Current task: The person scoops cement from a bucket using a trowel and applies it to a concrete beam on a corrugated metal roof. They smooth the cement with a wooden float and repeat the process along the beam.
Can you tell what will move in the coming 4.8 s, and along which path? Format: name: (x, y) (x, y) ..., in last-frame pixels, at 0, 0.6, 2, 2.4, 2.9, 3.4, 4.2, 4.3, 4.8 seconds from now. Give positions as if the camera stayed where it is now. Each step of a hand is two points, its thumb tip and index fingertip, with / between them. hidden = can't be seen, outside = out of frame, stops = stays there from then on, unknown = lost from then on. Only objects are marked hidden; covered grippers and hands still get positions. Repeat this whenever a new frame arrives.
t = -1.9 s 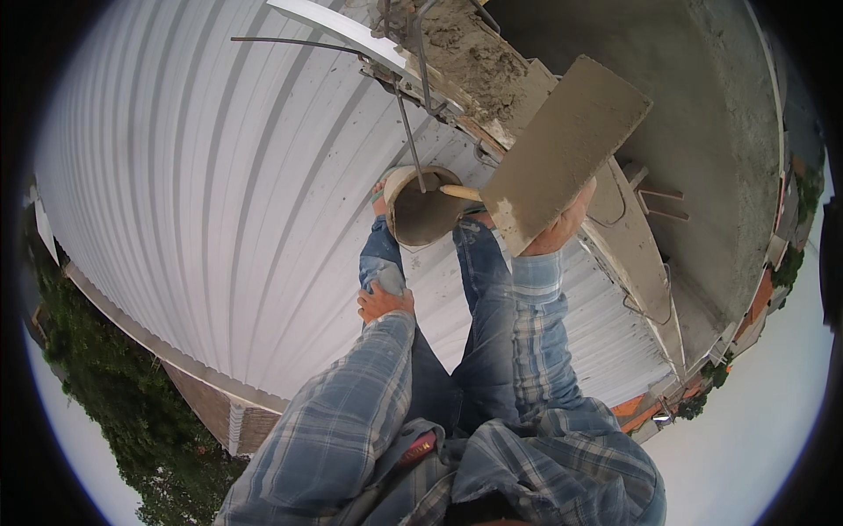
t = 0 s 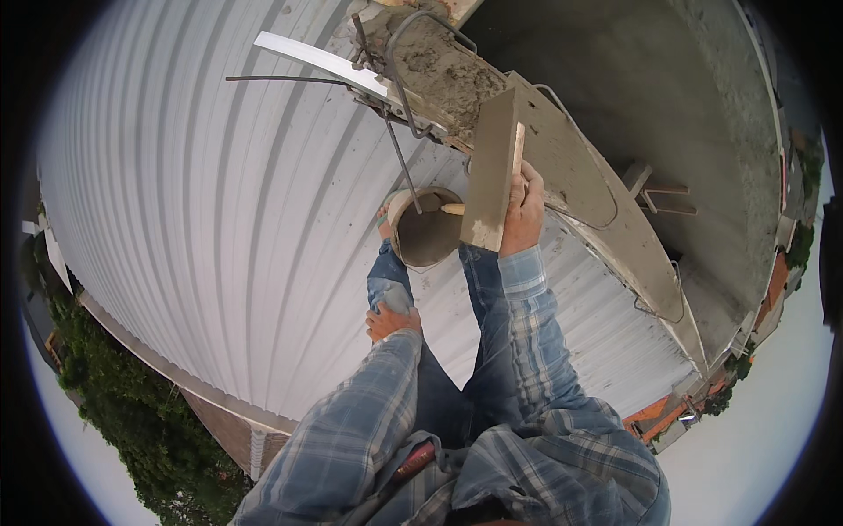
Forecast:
wooden plastering float: (495, 171) (530, 117) (504, 87) (508, 102) (496, 89) (516, 109) (481, 98) (516, 113) (478, 102)
right hand: (532, 176)/(532, 159) (520, 130)/(551, 116) (504, 112)/(530, 82) (502, 119)/(523, 87) (499, 114)/(521, 82) (504, 123)/(521, 92) (498, 115)/(512, 91) (520, 127)/(531, 104) (483, 111)/(493, 86)

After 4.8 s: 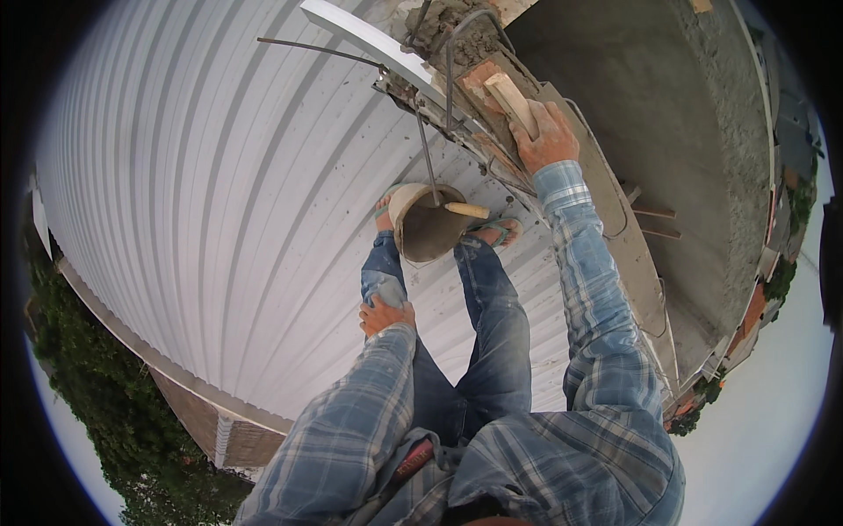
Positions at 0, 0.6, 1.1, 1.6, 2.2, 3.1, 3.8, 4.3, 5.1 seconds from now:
wooden plastering float: (507, 108) (525, 116) (550, 135) (518, 79) (530, 99) (526, 131) (442, 270) (372, 263) (385, 296)
cement bucket: (429, 222) (429, 222) (429, 222) (429, 222) (429, 222) (429, 222) (429, 222) (429, 222) (421, 253)
pointed trowel with wooden handle: (447, 206) (447, 206) (447, 206) (447, 206) (447, 206) (447, 206) (447, 206) (447, 206) (443, 270)
left hand: (406, 306)/(377, 301) (406, 305)/(375, 298) (402, 304)/(369, 297) (400, 305)/(369, 297) (400, 303)/(368, 295) (399, 307)/(368, 298) (393, 280)/(378, 272) (370, 242)/(380, 244) (391, 264)/(394, 270)
right hand: (512, 118)/(523, 95) (518, 124)/(543, 114) (545, 129)/(570, 132) (512, 92)/(540, 92) (523, 103)/(549, 103) (510, 125)/(535, 113) (455, 274)/(454, 252) (468, 234)/(482, 219) (448, 302)/(450, 291)

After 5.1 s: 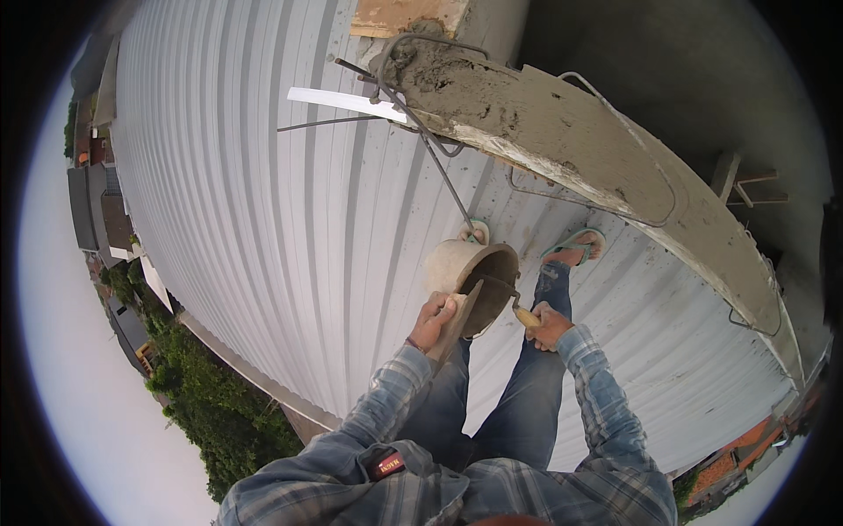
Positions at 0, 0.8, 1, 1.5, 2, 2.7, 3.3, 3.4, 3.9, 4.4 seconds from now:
wooden plastering float: (453, 329) hidden hidden hidden hidden hidden (195, 386) (173, 369) (135, 329) (131, 326)
cement bucket: (474, 284) hidden hidden hidden hidden hidden (226, 351) (210, 320) (180, 275) (163, 268)
pointed trowel with wooden handle: (512, 297) (219, 347) (156, 310) (223, 454) (264, 465) (663, 171) (255, 473) (190, 397) (185, 412) (149, 354)
right hand: (528, 330)/(533, 317) (316, 388)/(293, 315) (284, 387)/(244, 294) (308, 467)/(281, 408) (289, 457)/(299, 412) (550, 260)/(596, 192) (358, 470)/(342, 406) (275, 432)/(254, 376) (253, 436)/(225, 373) (242, 401)/(208, 327)

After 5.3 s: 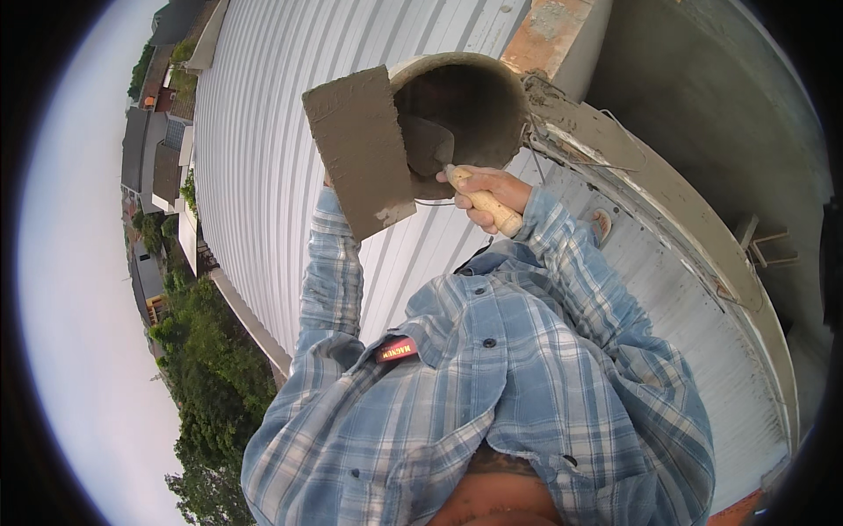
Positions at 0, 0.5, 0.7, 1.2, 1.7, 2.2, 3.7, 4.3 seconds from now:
wooden plastering float: (360, 151) (322, 276) (337, 304) (387, 225) (431, 140) (485, 37) (488, 188) (515, 144)
cement bucket: (458, 126) (362, 229) (369, 270) (434, 186) (502, 114) (542, 35) hidden (509, 23)
pointed trowel with wooden handle: (444, 164) (587, 105) (572, 122) (527, 173) (527, 137) hidden hidden (543, 164)
left hand: (326, 148)/(336, 141) (322, 250)/(328, 245) (333, 282)/(339, 278) (379, 219)/(385, 216) (435, 139)/(440, 139) (460, 88)/(462, 89) (486, 174)/(502, 170) (526, 137)/(541, 134)
right hand: (454, 185)/(440, 183) (561, 154)/(580, 126) (572, 147)/(585, 128) (542, 201)/(538, 191) (573, 132)/(574, 132) (618, 216)/(608, 219) outside (544, 200)/(556, 192)

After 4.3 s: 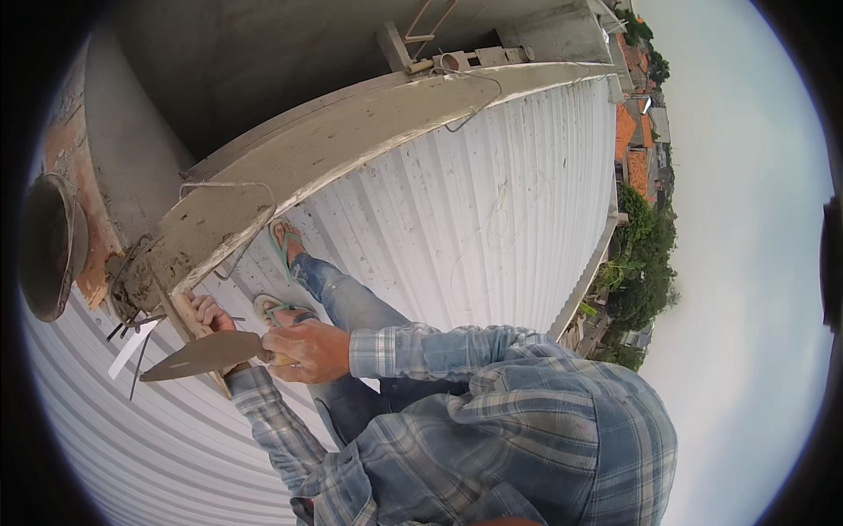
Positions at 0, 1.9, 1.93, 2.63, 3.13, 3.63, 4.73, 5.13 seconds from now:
wooden plastering float: (188, 331) (217, 314) (218, 317) (208, 331) (211, 330) (211, 334) (261, 390) (254, 409)
pointed trowel with wooden handle: (230, 351) (232, 254) (237, 257) (233, 246) (232, 222) (250, 233) (233, 337) (214, 358)
left hand: (184, 309)/(186, 288) (209, 310)/(209, 298) (206, 315)/(206, 303) (174, 322)/(179, 315) (177, 315)/(169, 313) (180, 311)/(160, 311) (257, 391)/(254, 379) (259, 388)/(255, 377)
right hand: (279, 374)/(272, 350) (264, 274)/(255, 261) (260, 271)/(252, 257) (262, 284)/(262, 270) (268, 248)/(261, 233) (273, 239)/(258, 225) (270, 369)/(263, 360) (257, 387)/(247, 377)

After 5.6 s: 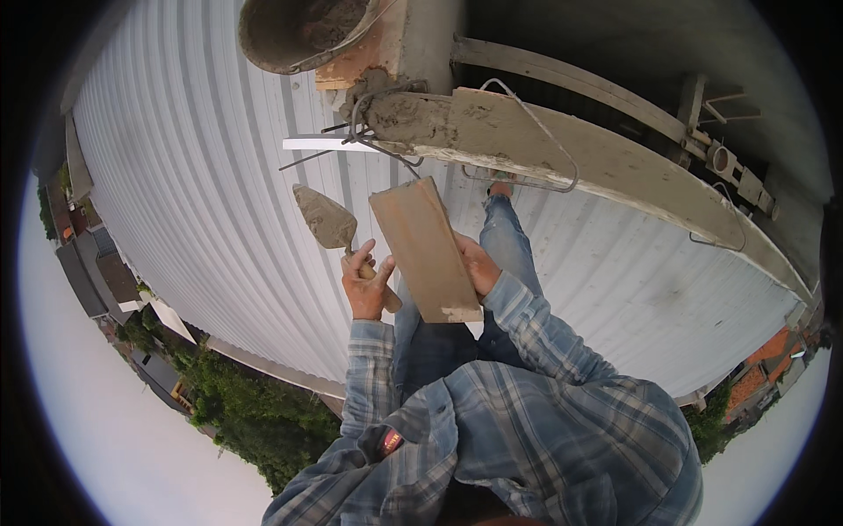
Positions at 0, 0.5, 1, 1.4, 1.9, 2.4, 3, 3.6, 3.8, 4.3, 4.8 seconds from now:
wooden plastering float: (425, 250) (480, 128) (451, 126) (450, 126) (469, 136) (461, 137) (443, 123) (447, 125) (453, 154) (424, 138) (425, 123)
pointed trowel with wooden handle: (341, 238) (275, 288) (292, 285) (291, 286) (292, 282) (292, 285) (299, 284) (296, 276) (299, 287) (304, 287) (306, 288)
left hand: (382, 259)/(372, 250) (303, 294)/(298, 292) (317, 302)/(314, 300) (315, 303)/(313, 301) (317, 299)/(315, 298) (317, 302)/(315, 301) (320, 298)/(319, 299) (318, 295)/(317, 295) (323, 303)/(322, 303) (328, 304)/(326, 304) (329, 306)/(327, 307)
right hand: (438, 246)/(426, 234) (473, 139)/(494, 122) (451, 142)/(464, 123) (454, 146)/(470, 129) (466, 151)/(484, 138) (459, 142)/(473, 127) (437, 146)/(454, 129) (442, 140)/(455, 128) (448, 161)/(459, 146) (442, 151)/(446, 135) (434, 138)/(444, 125)

